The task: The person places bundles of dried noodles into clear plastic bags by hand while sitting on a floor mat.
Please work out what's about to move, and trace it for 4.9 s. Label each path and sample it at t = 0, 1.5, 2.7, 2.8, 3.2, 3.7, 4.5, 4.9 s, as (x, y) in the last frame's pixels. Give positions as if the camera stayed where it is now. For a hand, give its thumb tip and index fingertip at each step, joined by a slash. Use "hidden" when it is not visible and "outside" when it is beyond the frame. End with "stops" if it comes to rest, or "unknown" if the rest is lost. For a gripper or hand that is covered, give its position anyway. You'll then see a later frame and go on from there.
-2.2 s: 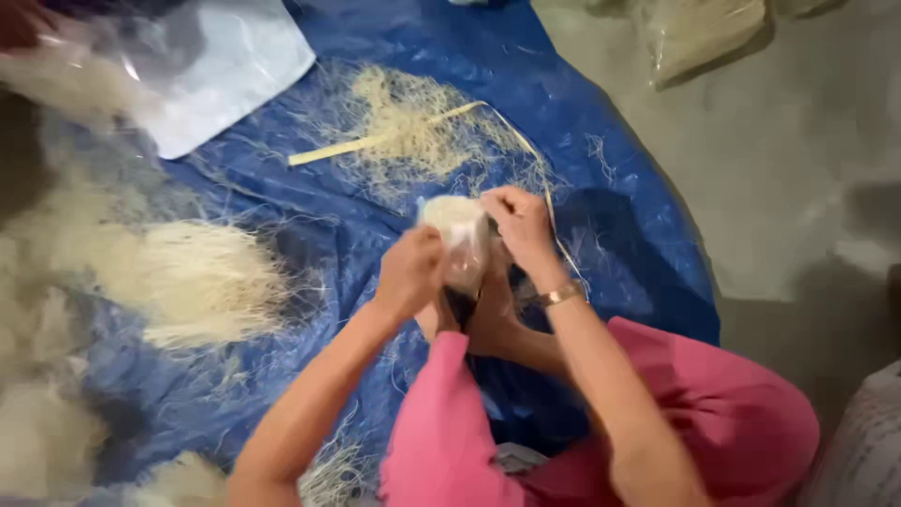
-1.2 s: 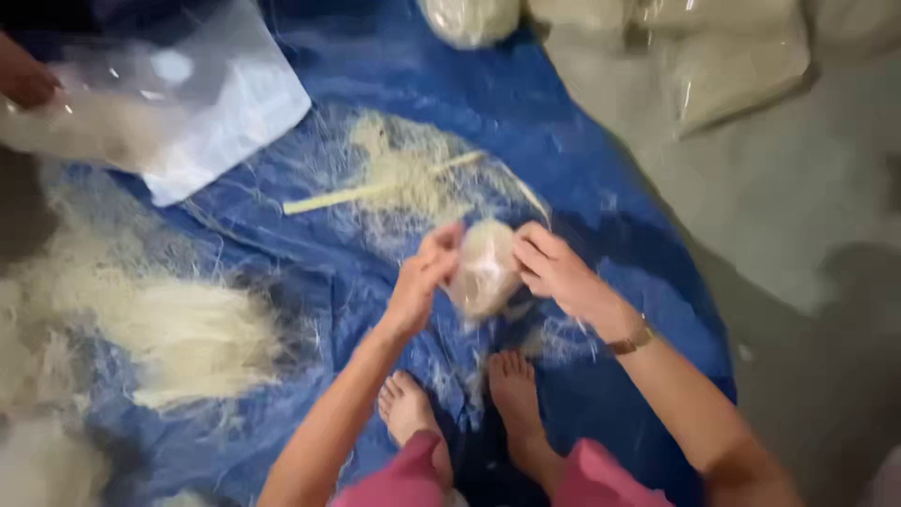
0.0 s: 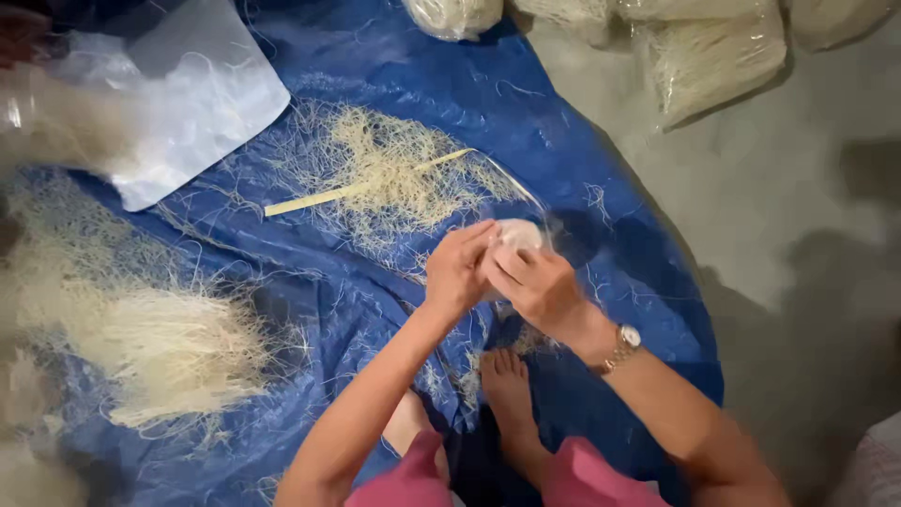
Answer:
clear bag filled with dried noodles: (512, 251) (506, 308) (504, 321) (508, 323) (511, 321) (510, 313) stops
left hand: (497, 252)/(500, 239) (500, 304)/(502, 305) (502, 309)/(499, 309) (506, 316)/(501, 319) (511, 321)/(520, 317) (507, 313)/(508, 311) (511, 331)/(501, 298) (516, 330)/(504, 304)
right hand: (495, 272)/(481, 266) (511, 275)/(510, 265) (505, 333)/(495, 331) (505, 326)/(501, 326) (508, 327)/(499, 322) (518, 299)/(520, 297) (514, 316)/(510, 313) (505, 321)/(499, 317)

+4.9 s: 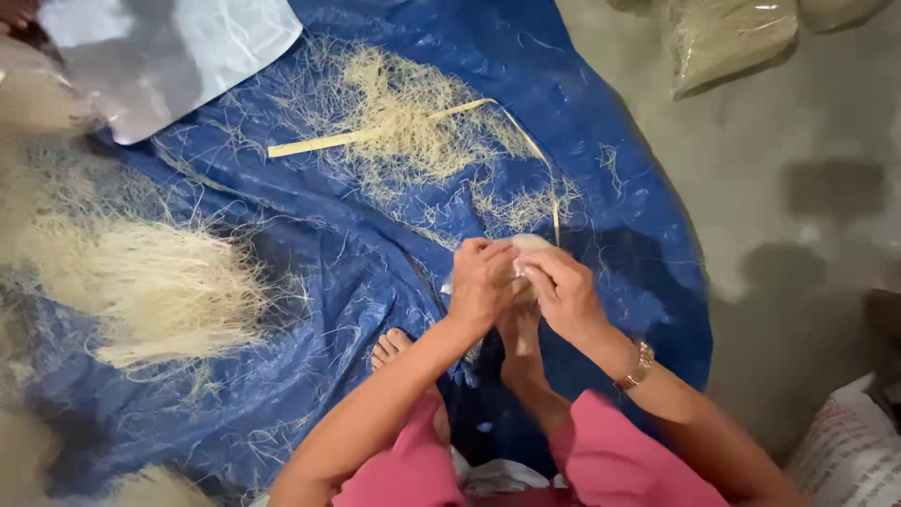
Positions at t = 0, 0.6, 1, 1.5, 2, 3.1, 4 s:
left hand: (526, 288)/(516, 262) (521, 288)/(501, 284) (513, 292)/(504, 298) (523, 296)/(511, 286) (513, 283)/(507, 289) (532, 277)/(532, 257) (525, 273)/(516, 271)
right hand: (521, 274)/(515, 270) (523, 268)/(534, 249) (524, 281)/(511, 254) (527, 273)/(541, 255) (538, 275)/(525, 259) (529, 261)/(534, 258) (539, 272)/(541, 271)

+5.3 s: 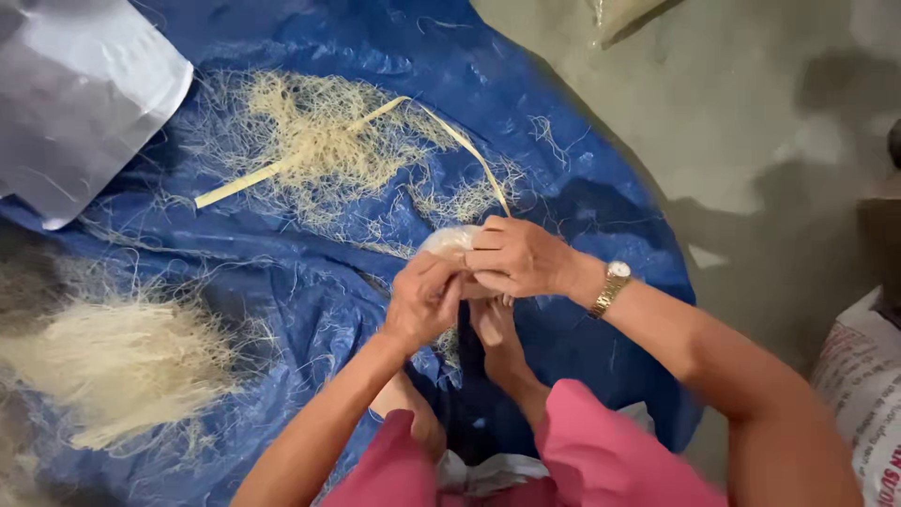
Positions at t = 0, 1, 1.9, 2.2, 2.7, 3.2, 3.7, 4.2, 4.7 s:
clear bag filled with dried noodles: (462, 258) (472, 247) (465, 250) (473, 249) (454, 263) (456, 285) (463, 254) (430, 257) hidden
left hand: (464, 283)/(464, 280) (469, 278)/(468, 270) (488, 272)/(484, 273) (480, 270)/(471, 253) (450, 277)/(415, 202) (457, 287)/(439, 245) (424, 293)/(418, 240) (367, 270)/(372, 238) (293, 303)/(308, 289)
right hand: (475, 277)/(473, 274) (495, 268)/(499, 267) (509, 280)/(513, 280) (500, 281)/(503, 257) (463, 283)/(453, 185) (466, 288)/(464, 226) (495, 251)/(493, 229) (455, 239)/(455, 238) outside

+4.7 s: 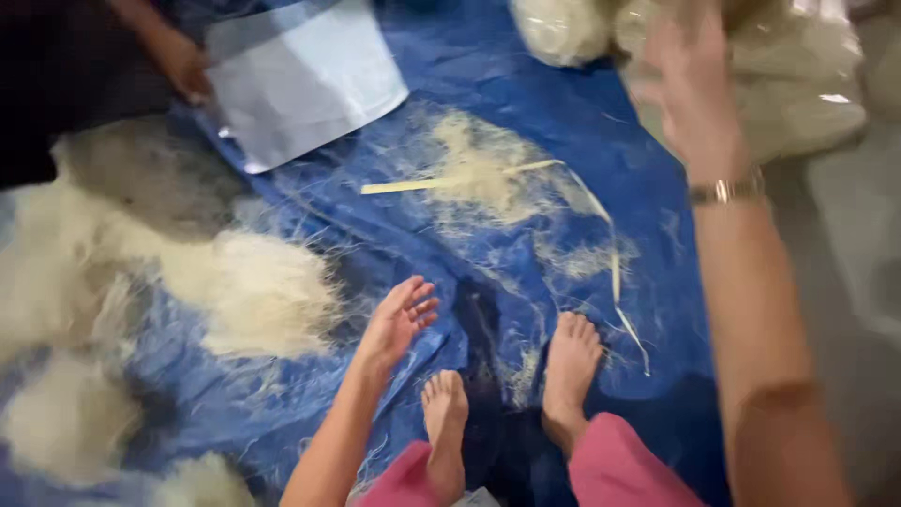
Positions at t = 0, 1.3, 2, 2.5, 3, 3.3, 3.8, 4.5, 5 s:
empty clear plastic bag: hidden (310, 69) (314, 80) (305, 52) (598, 260) (619, 241) (542, 273) (553, 241) (473, 221)
empty clear plastic bag: hidden (310, 69) (314, 81) (305, 54) (602, 245) (620, 234) (537, 269) (556, 228) (680, 226)
left hand: (411, 292)/(421, 286) (327, 119)/(327, 104) (318, 101)/(318, 118) (294, 81)/(303, 54) (579, 326)/(563, 328) (570, 303)/(562, 281) (541, 238)/(515, 204) (500, 216)/(523, 216) (452, 162)/(440, 181)
right hand: (658, 34)/(663, 19) (598, 349)/(592, 362) unknown

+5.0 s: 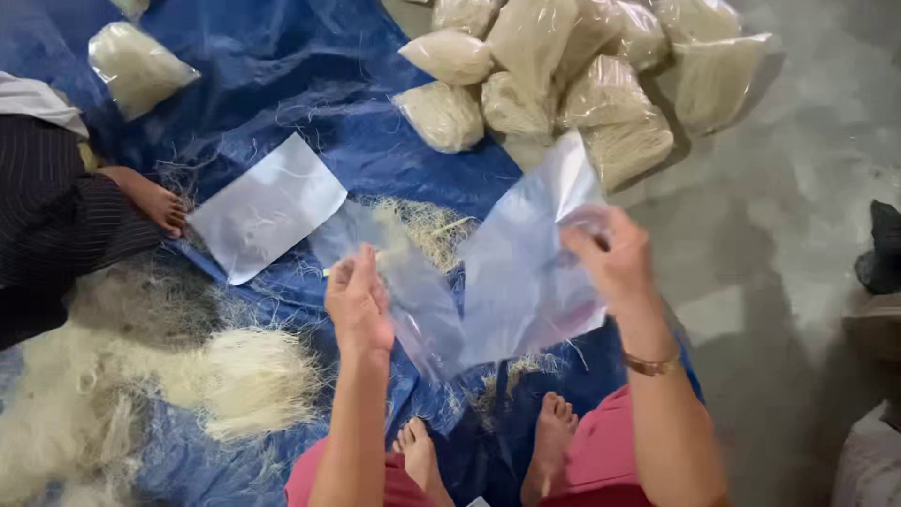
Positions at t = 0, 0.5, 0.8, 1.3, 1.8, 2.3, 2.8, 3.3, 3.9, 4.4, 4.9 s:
empty clear plastic bag: (394, 293) (445, 410) (452, 410) (458, 434) (457, 446) (454, 358) (510, 373) (512, 334) (420, 269) (423, 305) (419, 301)
empty clear plastic bag: (535, 261) (641, 219) (598, 235) (294, 179) (254, 213) stops
left hand: (369, 255)/(363, 270) (495, 405)/(499, 407) (502, 399)/(503, 396) (547, 427)/(561, 420) (584, 418)/(576, 423) (481, 318)/(476, 313) (445, 349)/(456, 343) (488, 317)/(479, 326) (426, 276)/(409, 295) (455, 298)/(452, 311) (452, 309)/(465, 294)
right hand: (559, 238)/(568, 231) (658, 211)/(661, 217) (615, 214)/(619, 213) (315, 185)/(323, 197) (350, 251)/(363, 228) (537, 333)/(495, 268) (527, 303)/(520, 318) (500, 304)/(510, 309) (521, 284)/(528, 280) (475, 326)/(465, 322) (456, 328)/(466, 315)

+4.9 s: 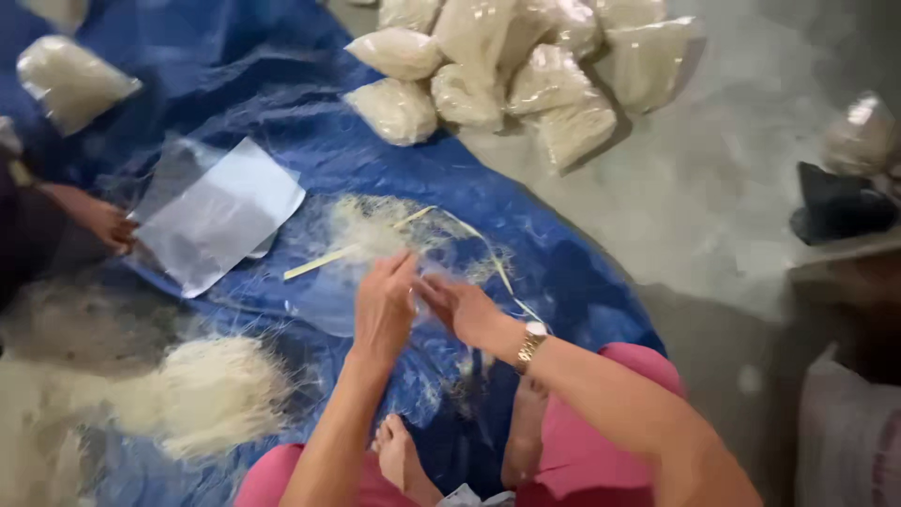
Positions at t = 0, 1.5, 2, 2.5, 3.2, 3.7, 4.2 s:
empty clear plastic bag: (373, 282) (330, 295) (343, 307) stops
bundle of dried noodles: (221, 394) (221, 394) (221, 394) (221, 394) (225, 419) (168, 470) (386, 260)
left hand: (409, 289)/(421, 272) (353, 345)/(361, 325) (380, 378)/(384, 375) (270, 478)/(259, 489) (188, 480)/(224, 451) outside/(202, 493) (354, 327)/(355, 291)
right hand: (417, 312)/(427, 298) (366, 347)/(367, 344) (396, 366)/(379, 355) (386, 405)/(374, 394) (201, 410)/(219, 368) (205, 477)/(193, 407) (392, 342)/(425, 319)

